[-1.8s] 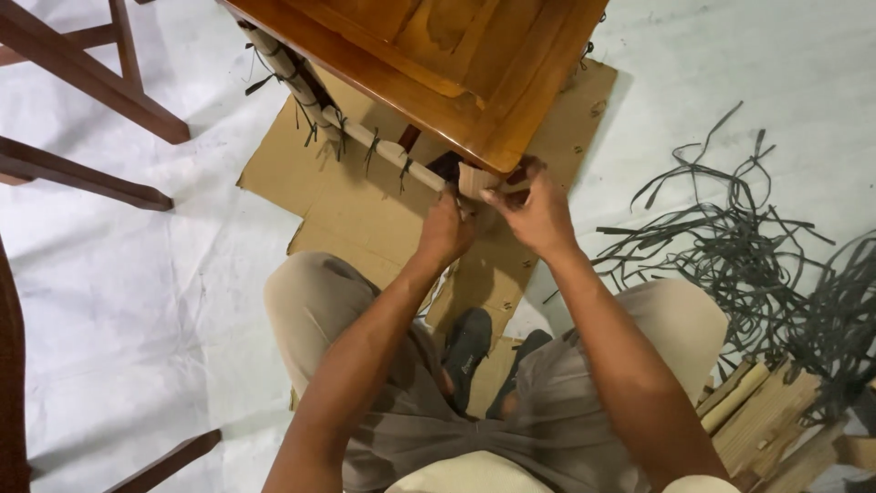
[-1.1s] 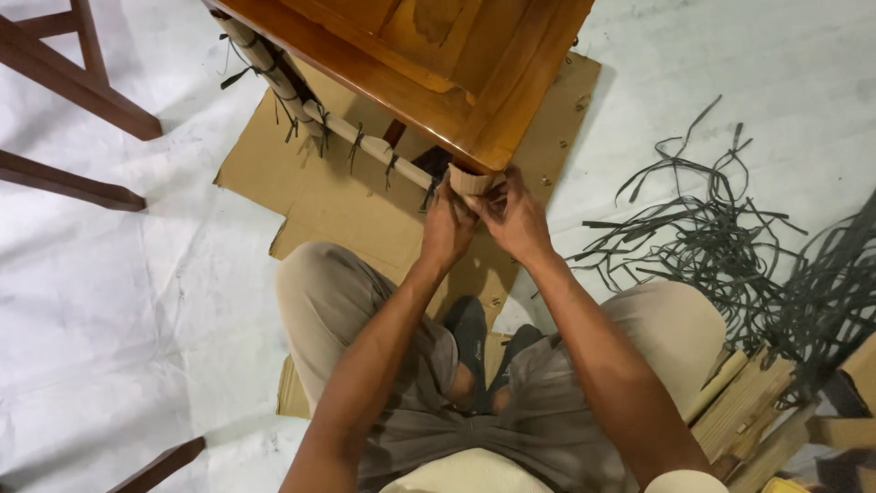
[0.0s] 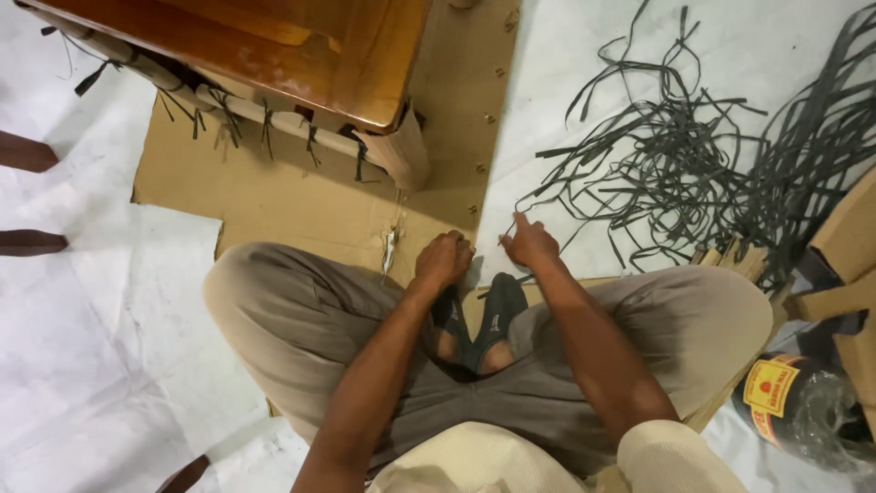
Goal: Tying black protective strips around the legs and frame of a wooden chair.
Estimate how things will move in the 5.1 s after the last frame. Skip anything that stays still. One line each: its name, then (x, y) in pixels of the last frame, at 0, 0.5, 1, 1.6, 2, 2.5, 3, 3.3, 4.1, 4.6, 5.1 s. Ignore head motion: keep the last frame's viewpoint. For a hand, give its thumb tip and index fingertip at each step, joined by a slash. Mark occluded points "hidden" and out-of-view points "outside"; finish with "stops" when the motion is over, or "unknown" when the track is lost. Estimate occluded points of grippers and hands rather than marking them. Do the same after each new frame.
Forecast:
black tying strip: hidden (535, 207) (458, 221) (467, 224) (497, 201) (461, 105) (428, 111) (410, 153) (356, 138) (322, 129) (342, 154)
brown cardboard leg wrap: (400, 155) (400, 155) (400, 155) (400, 155) (400, 155) (394, 153) (387, 147) (393, 148) (372, 154) (371, 155) (362, 145)
left hand: (470, 249)/(460, 239) (468, 249)/(457, 233) (440, 209)/(445, 221) (462, 233)/(465, 226) (432, 215)/(413, 205) (402, 173)/(322, 122) (394, 165)/(357, 119) (397, 163)/(356, 117) (359, 157)/(351, 112) (323, 125)/(335, 123) (343, 161)/(349, 156)
right hand: (499, 238)/(515, 215) (528, 207)/(538, 196) (457, 236)/(450, 225) (474, 209)/(466, 212) (500, 183)/(494, 180) (484, 122)/(479, 125) (423, 110)/(413, 102) (409, 121)/(399, 111) (355, 154)/(359, 137) (359, 152)/(362, 126) (355, 150)/(354, 126)

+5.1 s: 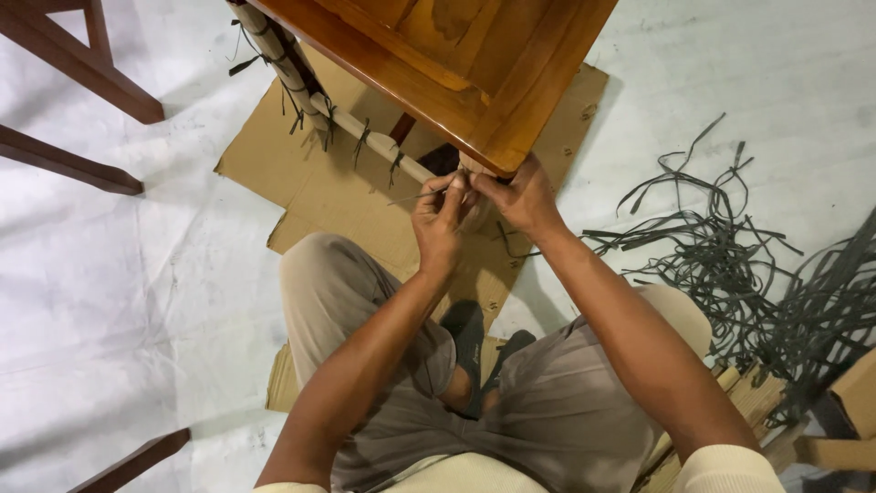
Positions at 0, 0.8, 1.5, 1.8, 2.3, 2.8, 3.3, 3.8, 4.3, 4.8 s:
black tying strip: (457, 178) (457, 187) (471, 188) (459, 201) (461, 197) (461, 201) (477, 196) (476, 189) (479, 185) (479, 181)
brown cardboard leg wrap: (472, 175) (454, 187) stops
left hand: (454, 184)/(458, 181) (466, 189)/(466, 187) (470, 190)/(471, 188) (467, 197)/(468, 197) (467, 197)/(468, 197) (470, 200)/(469, 192) (473, 205)/(472, 196) (472, 195)/(466, 195) (471, 190)/(473, 194) (468, 186)/(474, 189)
right hand: (474, 177)/(479, 158) (511, 174)/(507, 171) (486, 204)/(489, 201) (477, 217)/(479, 210) (487, 192)/(485, 182) (477, 186)/(474, 182) (488, 185)/(484, 185) (490, 201)/(485, 185) (489, 199)/(489, 188) (488, 195)/(490, 190)

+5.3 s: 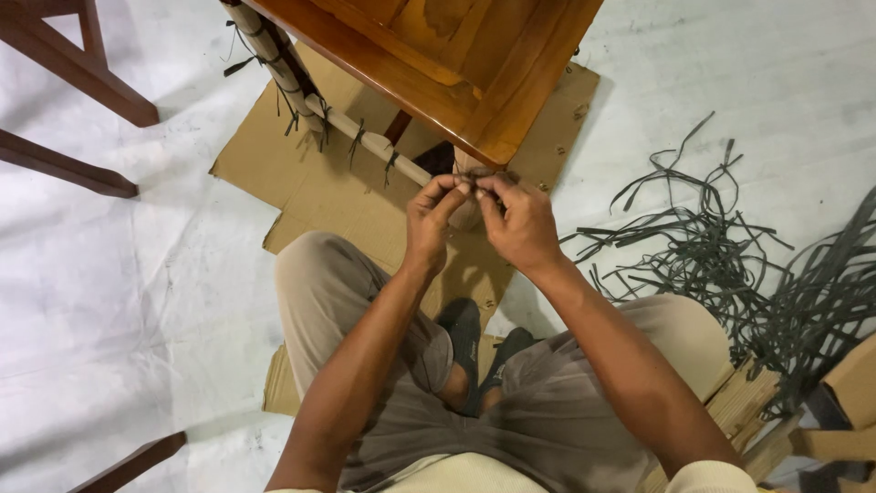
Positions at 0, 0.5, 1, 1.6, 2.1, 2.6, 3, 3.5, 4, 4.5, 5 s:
left hand: (461, 188)/(464, 189) (467, 206)/(459, 194) (464, 210)/(463, 203) (447, 184)/(443, 189) (443, 174)/(442, 175) (450, 215)/(472, 191) (450, 211)/(466, 195) (461, 218)/(469, 203) (457, 206)/(462, 193) (468, 191)/(470, 179) (469, 191)/(465, 181)
right hand: (481, 193)/(481, 182) (479, 202)/(479, 197) (481, 200)/(483, 194) (489, 194)/(493, 191) (499, 185)/(509, 184) (502, 183)/(509, 180) (506, 190)/(507, 189) (485, 203)/(475, 190) (480, 198)/(480, 187) (484, 195)/(485, 185) (487, 185)/(493, 179)

